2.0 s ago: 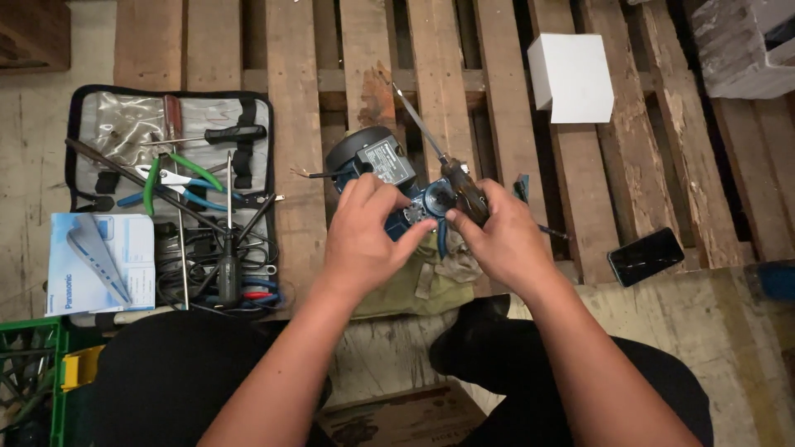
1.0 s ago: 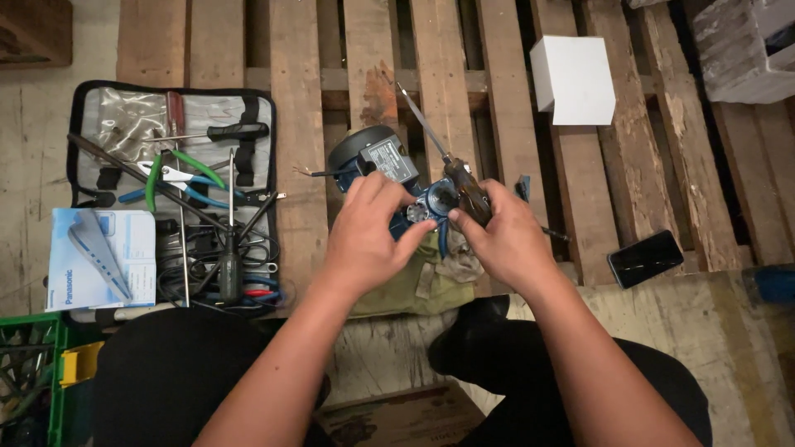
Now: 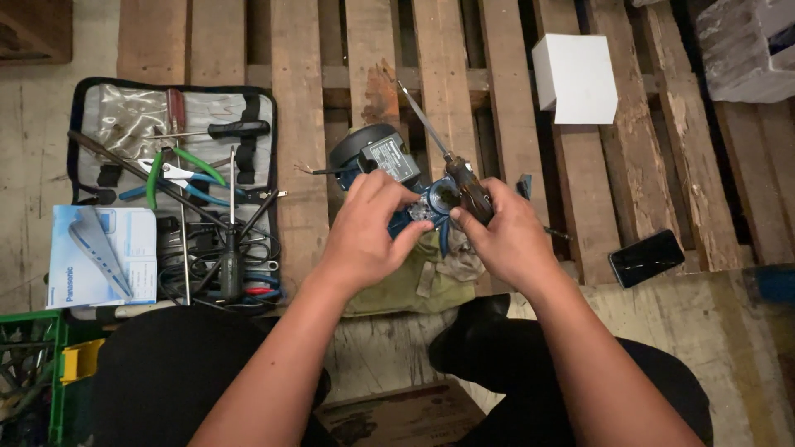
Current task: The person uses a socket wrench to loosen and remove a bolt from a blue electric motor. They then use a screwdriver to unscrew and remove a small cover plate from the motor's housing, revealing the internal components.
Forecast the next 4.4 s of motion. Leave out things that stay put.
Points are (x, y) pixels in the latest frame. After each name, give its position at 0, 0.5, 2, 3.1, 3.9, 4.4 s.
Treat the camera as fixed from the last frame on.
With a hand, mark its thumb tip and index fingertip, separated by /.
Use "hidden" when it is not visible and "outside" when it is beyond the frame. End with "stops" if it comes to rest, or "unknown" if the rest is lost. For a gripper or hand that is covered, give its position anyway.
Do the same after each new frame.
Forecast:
small round black plug cap: (417, 211) (418, 210) (420, 212) (418, 210) (383, 181) (366, 242)
left hand: (426, 224)/(414, 204) (428, 222)/(414, 202) (421, 225)/(428, 199) (430, 223)/(420, 198) (392, 184)/(389, 167) (362, 253)/(367, 218)

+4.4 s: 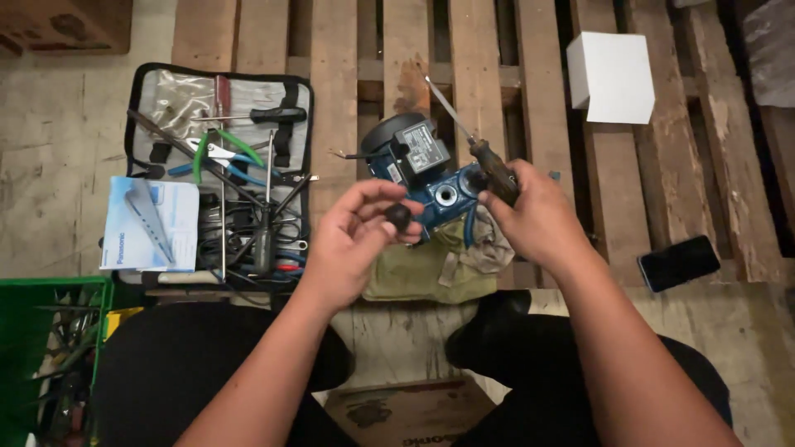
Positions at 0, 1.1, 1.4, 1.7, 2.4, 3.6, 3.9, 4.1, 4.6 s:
large flathead screwdriver with brown handle: (473, 142) (522, 156) (509, 204) (486, 243) (480, 254) (480, 234) stops
small round black plug cap: (397, 216) (383, 186) (382, 190) (382, 194) hidden (422, 182) (423, 190) stops
left hand: (393, 226)/(400, 193) (399, 185)/(400, 164) (399, 183)/(400, 163) (398, 188)/(401, 165) (438, 189)/(404, 163) (426, 201)/(427, 150) (421, 199)/(433, 180) (430, 201)/(441, 176) (428, 204)/(436, 181)
right hand: (485, 198)/(496, 182) (530, 182)/(526, 188) (511, 236)/(522, 239) (488, 269)/(505, 255) (473, 251)/(497, 248) stops

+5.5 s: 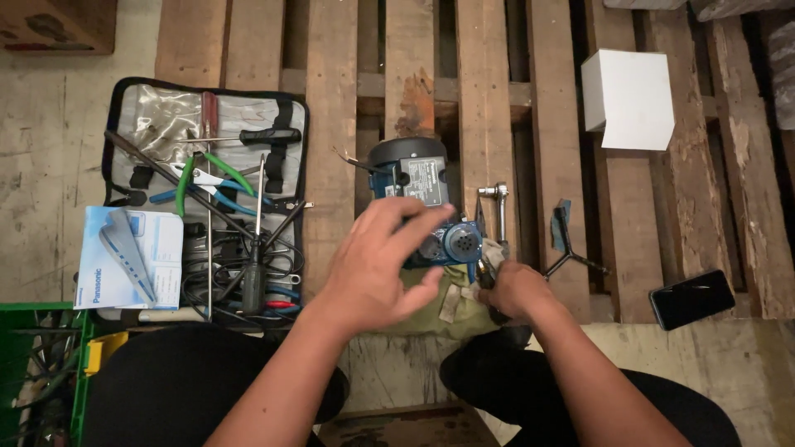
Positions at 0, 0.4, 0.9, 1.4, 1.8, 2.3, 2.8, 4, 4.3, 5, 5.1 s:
large flathead screwdriver with brown handle: (483, 264) (483, 264) (484, 264) (484, 266) (517, 271) (520, 261) (416, 233) (418, 240) (416, 243) (426, 237) (420, 247)
left hand: (435, 272)/(449, 214) (439, 268)/(438, 202) (442, 257)/(447, 220) (440, 258)/(440, 220) (437, 268)/(441, 228) (430, 263)/(428, 203) (415, 277)/(415, 215) (422, 268)/(422, 222) stops
right hand: (480, 293)/(506, 290) (481, 293)/(505, 288) (479, 291)/(504, 282) (479, 291)/(504, 282) (495, 298)/(525, 284) (480, 274)/(483, 246) (427, 267)/(437, 237) (426, 268)/(438, 241) (419, 271)/(427, 231) (416, 260)/(439, 233) (426, 275)/(425, 236)

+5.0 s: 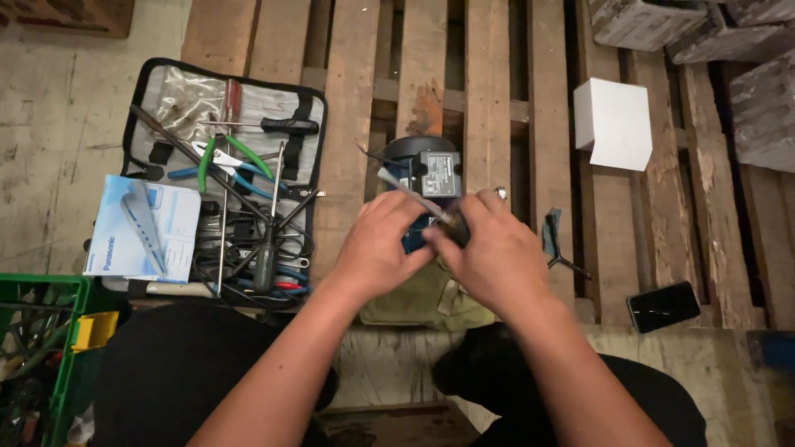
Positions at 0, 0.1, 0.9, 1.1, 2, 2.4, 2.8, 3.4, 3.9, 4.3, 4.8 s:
large flathead screwdriver with brown handle: (445, 219) (439, 227) (440, 227) (438, 218) (435, 207) (436, 240) (445, 231) (480, 274) (456, 270) (445, 248) hidden
left hand: (435, 249)/(433, 209) (437, 251)/(437, 208) (432, 249)/(438, 209) (433, 243)/(437, 208) (407, 319)/(394, 274) (397, 287)/(416, 223) (407, 279)/(419, 207) (439, 253)/(434, 206) (437, 245)/(430, 215) (435, 244)/(427, 209) (415, 254)/(435, 219)
right hand: (435, 239)/(456, 216) (443, 253)/(444, 218) (440, 251)/(455, 224) (438, 238)/(464, 230) (436, 231)/(452, 204) (438, 254)/(441, 205) (428, 239)/(454, 220) (480, 316)/(479, 255) (453, 296)/(458, 243) (427, 307)/(449, 250) unknown

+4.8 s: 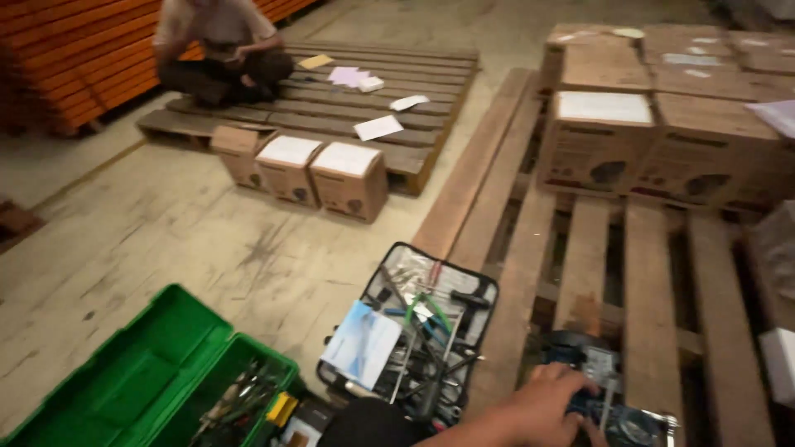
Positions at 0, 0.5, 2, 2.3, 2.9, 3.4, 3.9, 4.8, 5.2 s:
large flathead screwdriver with brown handle: hidden hidden (590, 432) (589, 413) (586, 376) (606, 383) (615, 376) (661, 418) outside
left hand: (576, 415)/(595, 393) (561, 425)/(577, 383) (565, 421)/(573, 366) (517, 337)/(521, 320) (525, 360)/(518, 352) (617, 414)/(583, 375) (616, 402)/(585, 379) (619, 427)/(614, 414) (617, 425)/(630, 416)

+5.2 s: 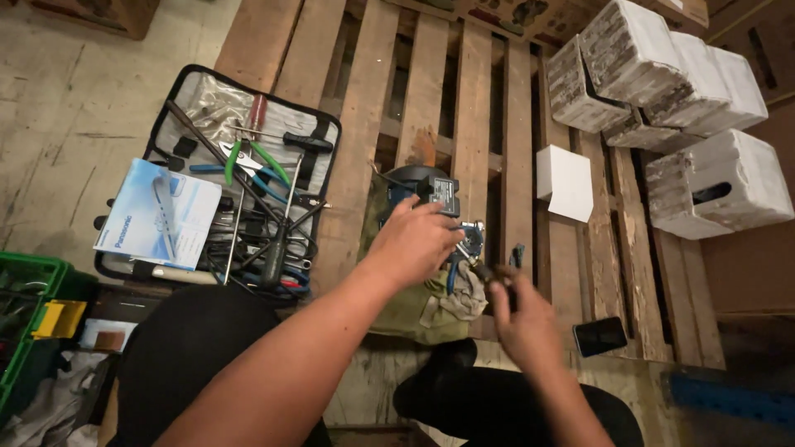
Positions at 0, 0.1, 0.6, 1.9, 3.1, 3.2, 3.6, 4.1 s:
large flathead screwdriver with brown handle: (477, 264) (468, 270) (435, 262) (462, 268) (458, 265) (455, 268) (414, 280) (468, 251)
left hand: (454, 250)/(464, 239) (452, 250)/(465, 239) (413, 245)/(420, 199) (431, 235)/(444, 217) (430, 244)/(436, 250) (430, 245)/(437, 251) (427, 247)/(449, 244) (413, 265)/(424, 220)
right hand: (490, 287)/(496, 270) (474, 302)/(477, 266) (415, 278)/(438, 266) (476, 289)/(461, 282) (470, 290)/(467, 275) (457, 294)/(459, 278) (408, 267)/(417, 272) (462, 276)/(469, 262)

